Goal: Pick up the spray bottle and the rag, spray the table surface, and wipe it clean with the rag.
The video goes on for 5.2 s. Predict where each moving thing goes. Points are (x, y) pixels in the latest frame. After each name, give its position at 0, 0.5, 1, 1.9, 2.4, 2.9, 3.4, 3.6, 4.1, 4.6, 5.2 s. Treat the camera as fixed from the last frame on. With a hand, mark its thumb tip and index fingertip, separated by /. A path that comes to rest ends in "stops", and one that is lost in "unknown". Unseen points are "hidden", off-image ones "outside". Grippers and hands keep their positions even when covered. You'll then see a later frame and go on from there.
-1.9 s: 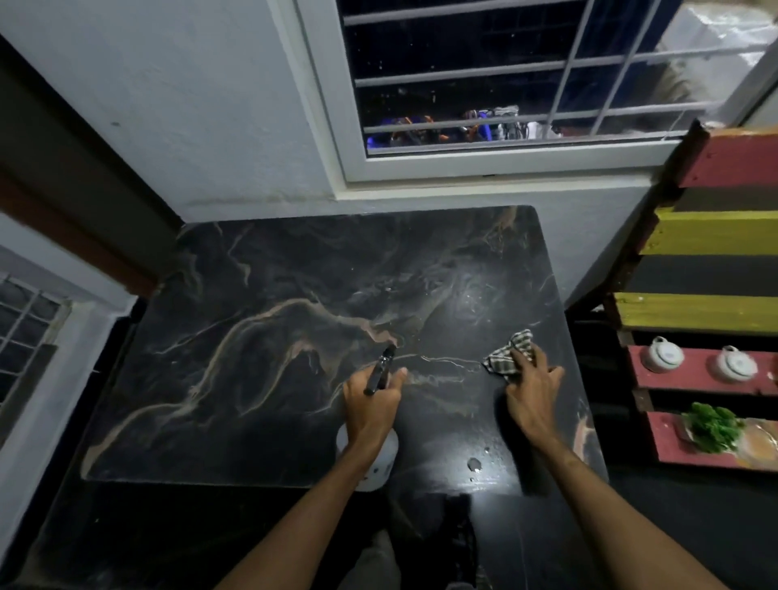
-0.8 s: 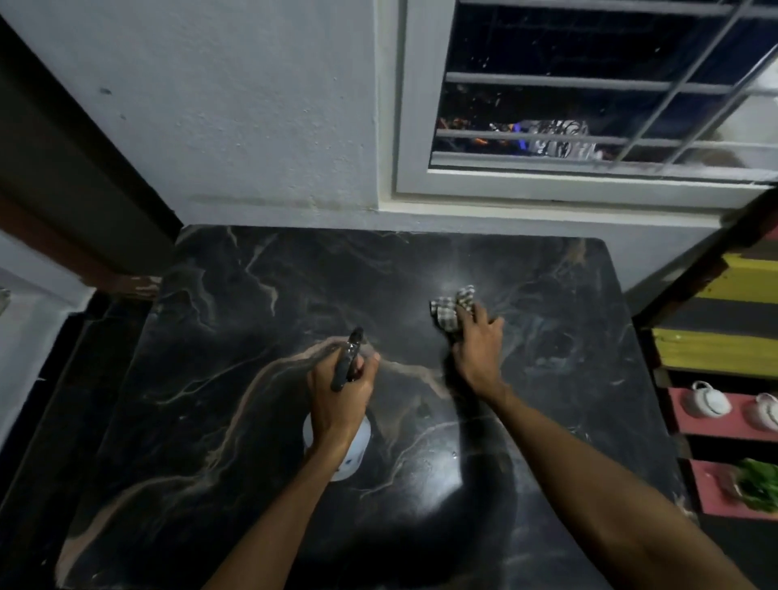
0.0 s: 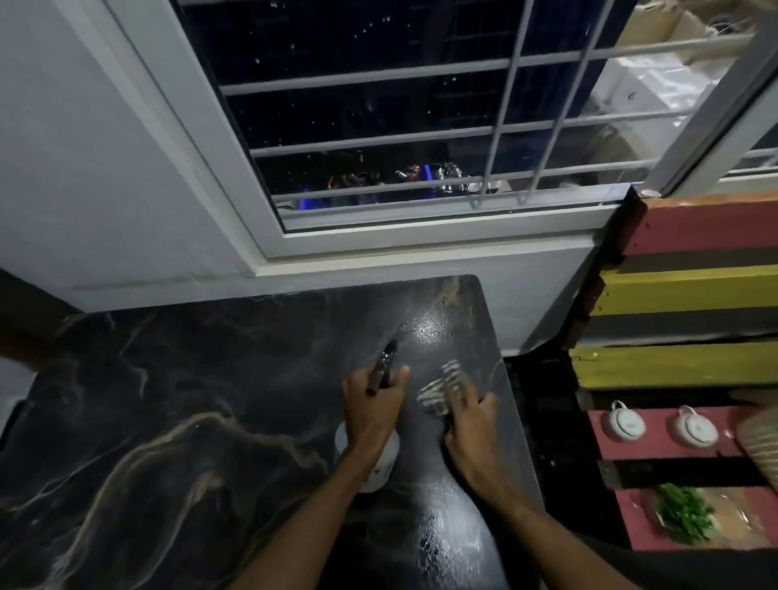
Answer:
white spray bottle with black nozzle: (371, 432) (306, 412) (334, 403) (214, 399) (131, 387) (185, 397) (332, 409) (351, 396) (326, 446) (217, 583) outside
checkered rag: (442, 389) (351, 308) (426, 306) (347, 290) (177, 313) (267, 340) (413, 319) (415, 303) (453, 349) (371, 389) (186, 400)
left hand: (406, 368)/(390, 395) (326, 349)/(323, 367) (358, 345)/(354, 362) (247, 335)/(232, 357) (168, 325)/(157, 337) (223, 340)/(207, 361) (364, 351)/(352, 371) (381, 340)/(372, 357) (356, 381)/(349, 403) (264, 484)/(240, 528) (91, 528)/(70, 572)
right hand: (459, 431)/(444, 379) (372, 331)/(353, 303) (441, 335)/(427, 303) (348, 319)/(356, 291) (193, 331)/(182, 310) (300, 360)/(277, 330) (438, 343)/(420, 314) (439, 323)/(421, 294) (477, 389)/(457, 348) (388, 426)/(380, 389) (198, 433)/(190, 398)

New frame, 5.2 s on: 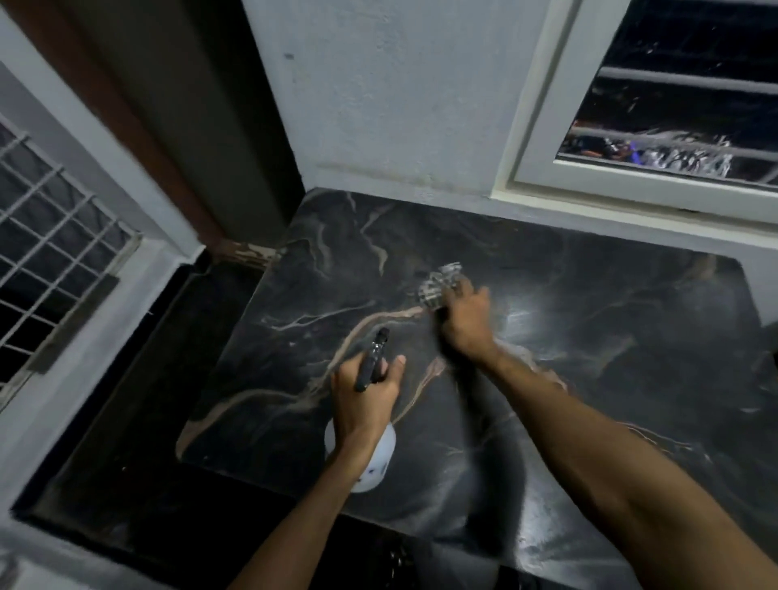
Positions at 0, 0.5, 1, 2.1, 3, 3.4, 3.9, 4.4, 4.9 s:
white spray bottle with black nozzle: (363, 429) (367, 454) (448, 519) outside outside outside outside outside outside
checkered rag: (440, 286) (419, 440) (568, 372) (466, 407) (627, 497) (711, 484) (602, 410) (592, 509) outside
left hand: (398, 357)/(383, 386) (405, 381)/(389, 411) (477, 431)/(466, 465) (336, 500)/(333, 533) (548, 541)/(546, 577) (636, 546)/(632, 580) (547, 537)/(545, 578) (496, 535)/(488, 573) outside
right hand: (447, 319)/(439, 287) (455, 458)/(409, 431) (588, 422)/(565, 378) (502, 455)/(470, 401) (664, 550)/(625, 494) (741, 536)/(711, 483) (625, 456)/(597, 405) (621, 578)/(586, 504) outside

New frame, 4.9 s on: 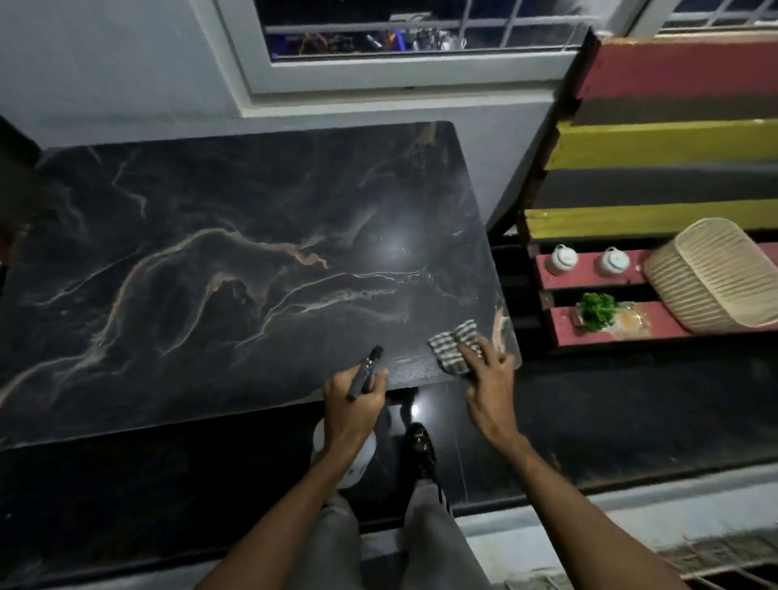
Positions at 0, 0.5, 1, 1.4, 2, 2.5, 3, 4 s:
white spray bottle with black nozzle: (349, 431) (392, 418) (284, 406) (306, 396) (390, 304) (398, 261) (389, 204) (258, 275)
checkered rag: (457, 348) (493, 323) (334, 364) (410, 355) (460, 243) (434, 223) (405, 139) (397, 160)
left hand: (382, 374)/(365, 399) (422, 363)/(412, 386) (302, 341)/(299, 364) (336, 336)/(325, 359) (411, 256)/(406, 274) (409, 216)/(411, 229) (398, 160)/(400, 171) (263, 217)/(264, 234)
right hand: (483, 390)/(462, 346) (497, 362)/(491, 324) (368, 392)/(338, 358) (444, 390)/(413, 349) (484, 277)/(460, 241) (458, 243)/(433, 220) (420, 152)/(403, 134) (396, 185)/(395, 165)

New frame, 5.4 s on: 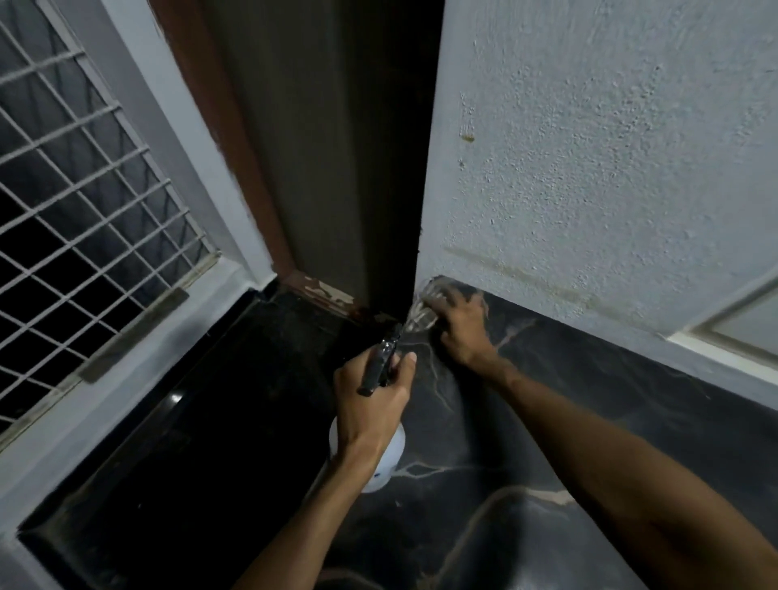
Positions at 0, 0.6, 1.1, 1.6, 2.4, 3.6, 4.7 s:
white spray bottle with black nozzle: (371, 426) (381, 439) (417, 575) outside outside outside outside
checkered rag: (429, 304) (615, 345) (474, 465) (442, 391) (423, 485) outside outside
left hand: (410, 354)/(403, 373) (422, 363)/(416, 388) (464, 473)/(459, 504) (336, 577)/outside outside outside outside
right hand: (447, 329)/(428, 299) (618, 380)/(619, 343) (522, 505)/(478, 451) (463, 424)/(447, 383) (448, 536)/(425, 481) outside outside

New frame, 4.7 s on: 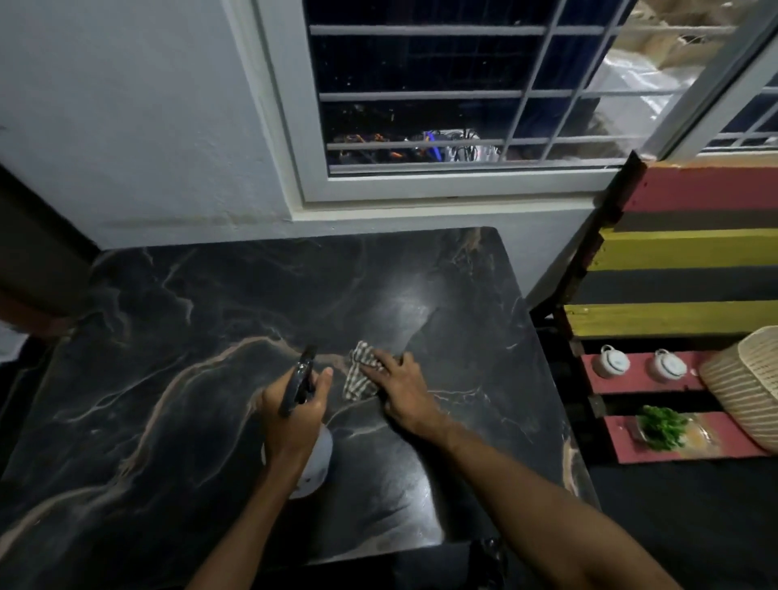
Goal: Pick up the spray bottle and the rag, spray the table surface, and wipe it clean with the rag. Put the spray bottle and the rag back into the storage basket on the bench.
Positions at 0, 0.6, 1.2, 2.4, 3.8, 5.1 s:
white spray bottle with black nozzle: (298, 438) (423, 445) (445, 359) (430, 504) outside (769, 369)
checkered rag: (362, 371) (502, 410) (497, 281) (480, 500) outside outside
left hand: (326, 372)/(321, 394) (442, 379)/(447, 402) (463, 302)/(465, 320) (448, 423)/(448, 454) outside (637, 371)/(614, 340)
right hand: (389, 392)/(361, 362) (543, 438)/(501, 404) (509, 308)/(495, 278) (511, 526)/(475, 498) outside (674, 382)/(693, 364)

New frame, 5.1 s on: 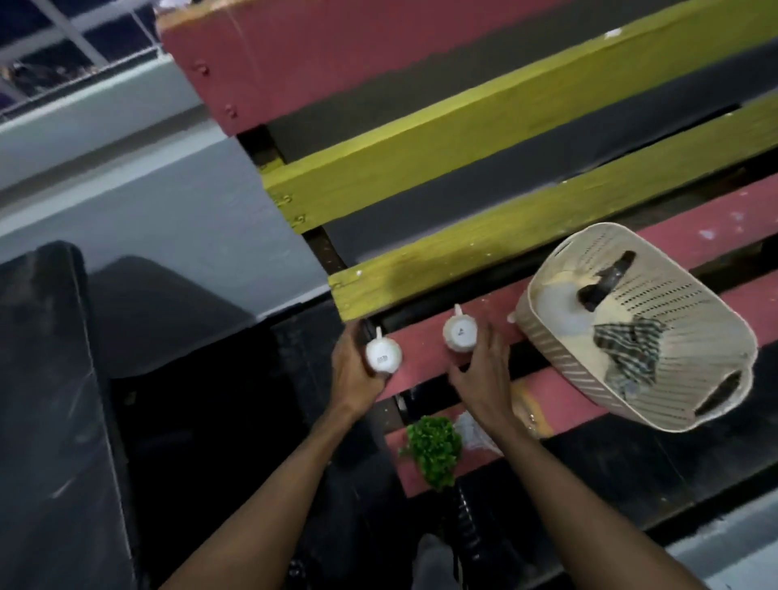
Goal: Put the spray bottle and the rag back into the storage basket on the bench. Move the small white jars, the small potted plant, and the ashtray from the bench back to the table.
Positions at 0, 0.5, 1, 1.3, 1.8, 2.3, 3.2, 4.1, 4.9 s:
small white jar with handle: (383, 354) (345, 370) outside outside outside outside stops
small white jar with handle: (461, 332) (433, 347) outside outside outside outside stops
small green potted plant: (433, 449) (433, 449) (433, 449) (433, 449) (433, 449) (433, 449) (433, 449) (364, 432) outside
clear glass ashtray: (517, 416) (517, 416) (517, 416) (517, 416) (517, 416) (517, 416) (517, 416) (470, 447) outside
left hand: (391, 373)/(364, 329) (370, 381)/(338, 346) outside outside outside outside (404, 529)/(386, 441) (370, 466)/(357, 422) outside
right hand: (451, 366)/(480, 324) (414, 365)/(439, 339) outside outside outside outside (512, 488)/(527, 463) (504, 463)/(501, 443) outside

